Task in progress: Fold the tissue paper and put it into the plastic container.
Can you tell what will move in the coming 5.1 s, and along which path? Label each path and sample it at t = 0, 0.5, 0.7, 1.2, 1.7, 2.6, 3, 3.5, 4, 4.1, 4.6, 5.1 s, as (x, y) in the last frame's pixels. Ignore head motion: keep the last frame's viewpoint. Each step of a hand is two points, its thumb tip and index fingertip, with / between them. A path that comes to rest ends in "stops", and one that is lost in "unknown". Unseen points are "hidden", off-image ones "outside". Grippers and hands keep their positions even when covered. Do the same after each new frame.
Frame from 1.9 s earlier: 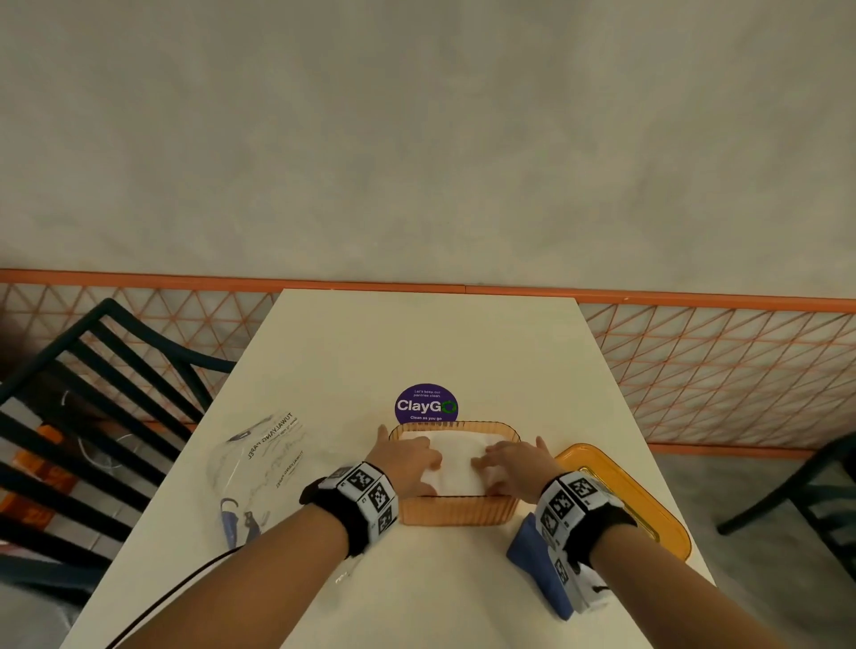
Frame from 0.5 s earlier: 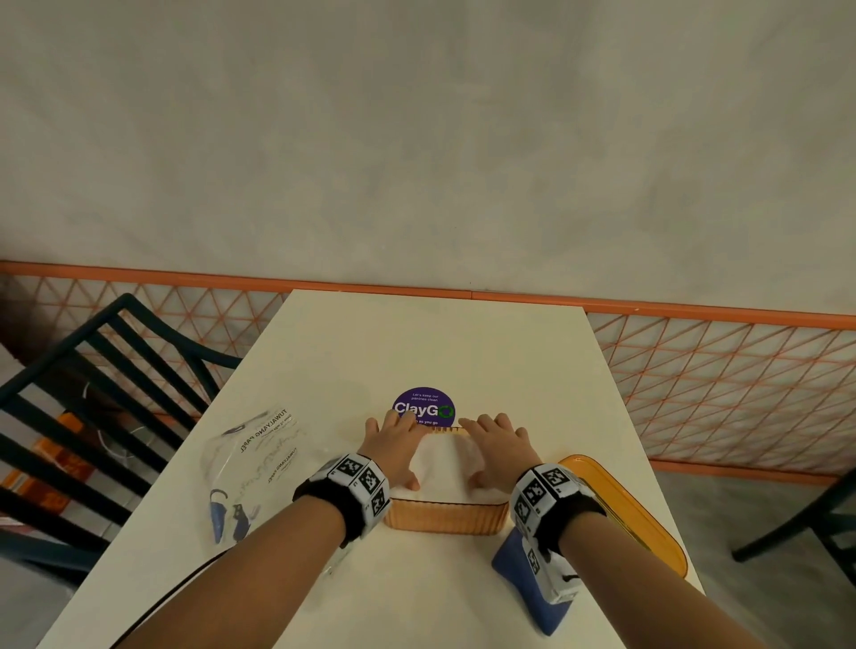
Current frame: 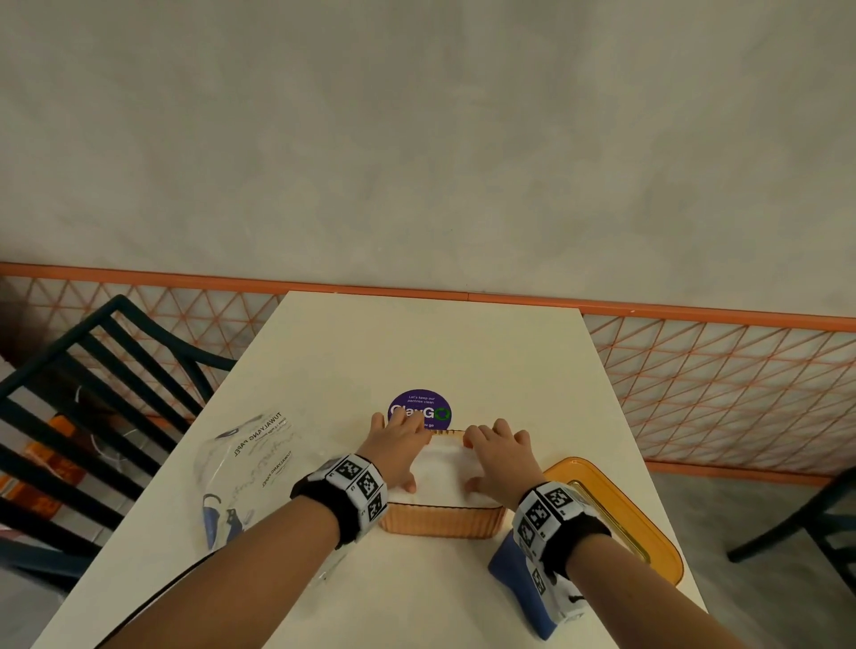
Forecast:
left hand: (415, 478)/(423, 432) (423, 451)/(424, 446) (407, 496)/(409, 479) (404, 494)/(396, 477) (407, 474)/(414, 449) (414, 467)/(421, 450) (414, 450)/(427, 428) (393, 470)/(421, 443) (403, 473)/(426, 438) (404, 476)/(416, 449) (419, 461)/(421, 449) (399, 477)/(423, 457)
right hand: (466, 475)/(466, 439) (466, 471)/(463, 440) (477, 495)/(478, 473) (470, 468)/(468, 457) (466, 471)/(468, 444) (470, 474)/(472, 447) (477, 465)/(477, 441) (470, 451)/(461, 417) (471, 480)/(465, 465) (472, 486)/(474, 472) (477, 467)/(476, 458) (469, 482)/(475, 465)

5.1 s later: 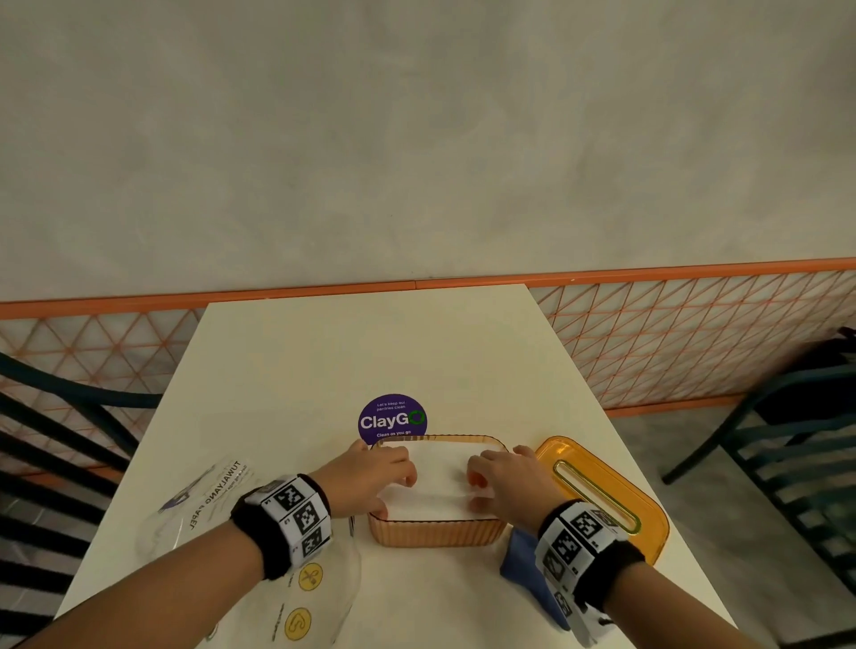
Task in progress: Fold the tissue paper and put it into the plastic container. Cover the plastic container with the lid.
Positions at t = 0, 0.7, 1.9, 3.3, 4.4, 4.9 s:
orange slotted lid: (601, 498) (601, 498) (601, 498) (580, 475) (428, 485) (447, 481)
left hand: (394, 504)/(414, 475) (418, 483)/(408, 491) (419, 480)/(406, 485) (455, 533)/(485, 475) (371, 512)/(366, 485) (427, 464)/(431, 449)
right hand: (469, 493)/(469, 472) (481, 474)/(476, 469) (478, 478)/(485, 470) (572, 522)/(591, 434) (469, 535)/(421, 432) (458, 466)/(450, 444)

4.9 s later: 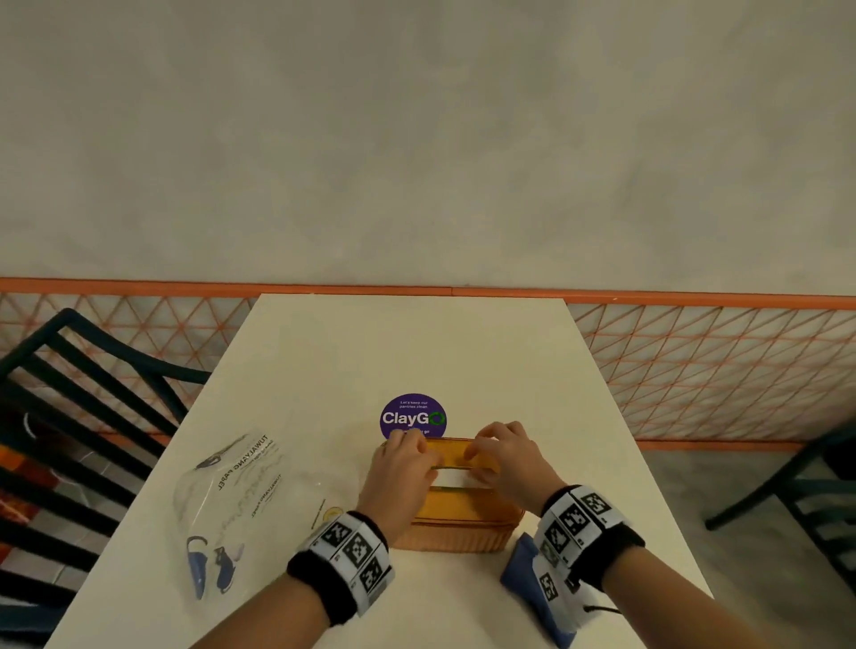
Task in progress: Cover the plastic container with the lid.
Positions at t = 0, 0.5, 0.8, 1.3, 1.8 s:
left hand: (436, 461)/(442, 447) (449, 461)/(450, 455) (433, 464)/(428, 462) (415, 472)/(406, 469) (399, 453)/(392, 458)
right hand: (466, 467)/(462, 446) (459, 464)/(458, 454) (469, 468)/(464, 459) (481, 468)/(477, 457) (498, 459)/(496, 459)

